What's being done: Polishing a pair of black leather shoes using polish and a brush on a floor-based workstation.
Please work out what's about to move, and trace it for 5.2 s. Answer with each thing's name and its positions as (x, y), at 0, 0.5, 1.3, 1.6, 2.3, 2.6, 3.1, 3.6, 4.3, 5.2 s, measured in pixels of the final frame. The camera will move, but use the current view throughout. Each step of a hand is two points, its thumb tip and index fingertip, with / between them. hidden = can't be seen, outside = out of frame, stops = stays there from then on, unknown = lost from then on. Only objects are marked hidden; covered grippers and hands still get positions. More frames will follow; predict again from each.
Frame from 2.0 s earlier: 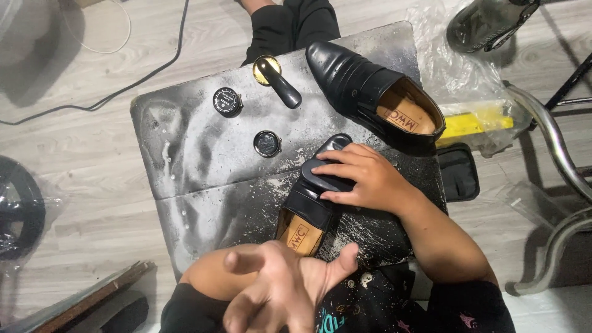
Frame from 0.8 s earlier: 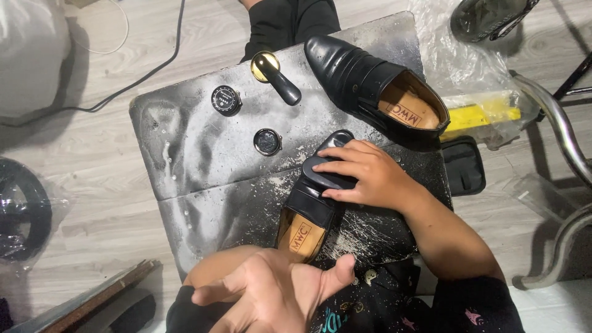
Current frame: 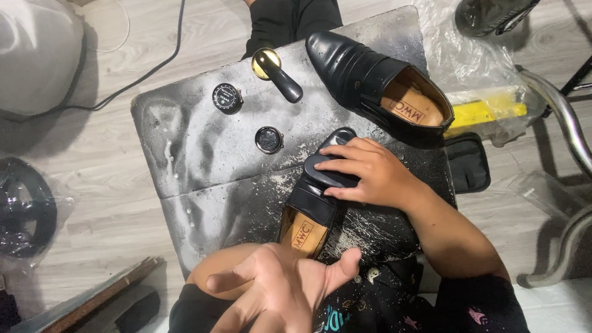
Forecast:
left hand: (331, 265)/(255, 315) (348, 292)/outside (353, 264)/(285, 322) (337, 282)/(237, 320) (362, 257)/outside (361, 279)/(273, 312) (356, 270)/(277, 318) (364, 256)/outside (331, 280)/(249, 294) (361, 253)/outside

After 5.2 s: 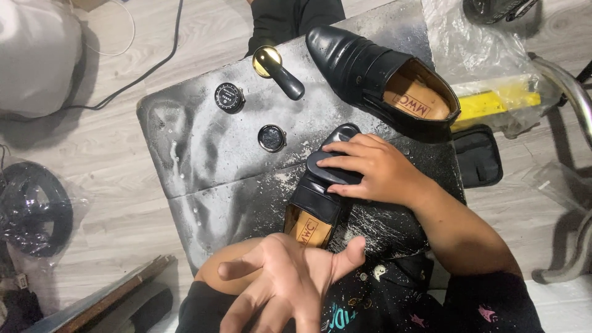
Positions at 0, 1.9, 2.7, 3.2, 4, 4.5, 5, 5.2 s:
black oval shoe brush: (334, 167) (334, 166) (336, 165) (334, 168) (329, 169) (332, 156) (324, 169) (335, 129)
left hand: (362, 254)/outside (311, 231)/(283, 218) (309, 265)/(287, 254) outside/(364, 325) (277, 285)/(260, 291) unknown
right hand: (333, 189)/(322, 163) (335, 188)/(321, 161) (336, 187)/(324, 160) (335, 189)/(323, 163) (327, 189)/(316, 163) (328, 175)/(319, 149) (323, 182)/(312, 160) (324, 150)/(321, 126)

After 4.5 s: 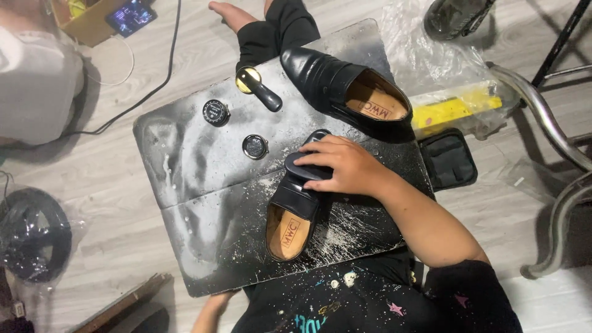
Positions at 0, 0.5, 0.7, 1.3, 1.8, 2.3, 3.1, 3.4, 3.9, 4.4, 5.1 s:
black oval shoe brush: (310, 166) (303, 179) (312, 144) (306, 182) (309, 159) (299, 176) (287, 182) (289, 156) (292, 178) (298, 146) (301, 144)
black leather loafer: (296, 195) (296, 195) (296, 195) (293, 203) (291, 187) (285, 193) (285, 191) (281, 188) stops
right hand: (307, 184)/(298, 162) (303, 191)/(292, 172) (304, 163)/(299, 142) (305, 197)/(295, 176) (304, 179)/(296, 161) (298, 193)/(290, 175) (288, 196)/(277, 178) (286, 176)/(280, 158) (292, 193)/(283, 172) (293, 170)/(285, 150) (293, 168)/(283, 150)

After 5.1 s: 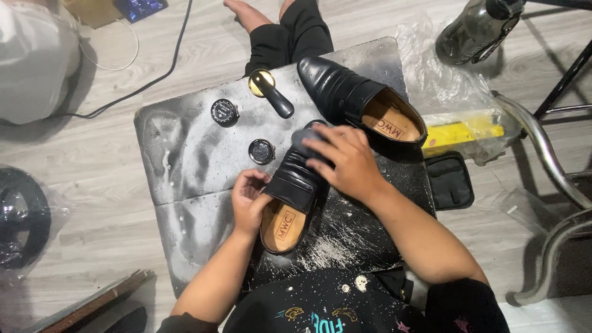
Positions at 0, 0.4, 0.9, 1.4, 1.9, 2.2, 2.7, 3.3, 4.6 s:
black oval shoe brush: (315, 147) (308, 162) (316, 157) (306, 169) (308, 175) (321, 145) (306, 186) (313, 155) (313, 147)
right hand: (306, 170)/(298, 151) (306, 185)/(299, 167) (314, 177)/(307, 157) (305, 178)/(304, 165) (311, 192)/(304, 177) (315, 165)/(308, 150) (310, 198)/(301, 181) (308, 171)/(306, 157) (308, 170)/(301, 153)

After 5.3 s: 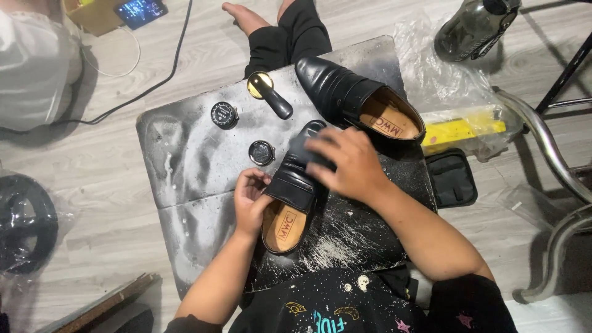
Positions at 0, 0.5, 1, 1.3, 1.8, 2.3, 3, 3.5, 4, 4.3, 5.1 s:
black oval shoe brush: (314, 151) (306, 201) (318, 144) (313, 157) (307, 184) (311, 162) (316, 152) (307, 199) (320, 146) (312, 177) (318, 152)
right hand: (308, 177)/(301, 156) (311, 208)/(299, 186) (310, 174)/(308, 148) (312, 178)/(308, 150) (311, 198)/(303, 172) (310, 183)/(307, 154) (314, 178)/(310, 150) (313, 212)/(300, 185) (316, 170)/(316, 142) (314, 192)/(308, 165) (313, 176)/(312, 150)

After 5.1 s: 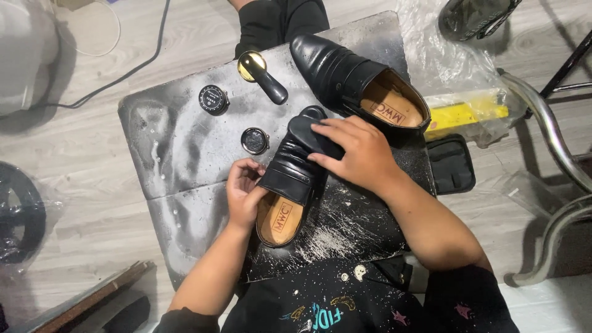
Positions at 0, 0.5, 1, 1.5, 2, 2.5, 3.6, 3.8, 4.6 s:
black oval shoe brush: (315, 137) (306, 177) (308, 164) (313, 140) (306, 186) (310, 151) (305, 182) (316, 126) (306, 163)
right hand: (310, 163)/(310, 135) (310, 193)/(303, 165) (312, 178)/(308, 151) (311, 170)/(308, 144) (310, 201)/(304, 173) (311, 174)/(308, 147) (308, 195)/(299, 168) (314, 148)/(310, 120) (305, 184)/(297, 154)

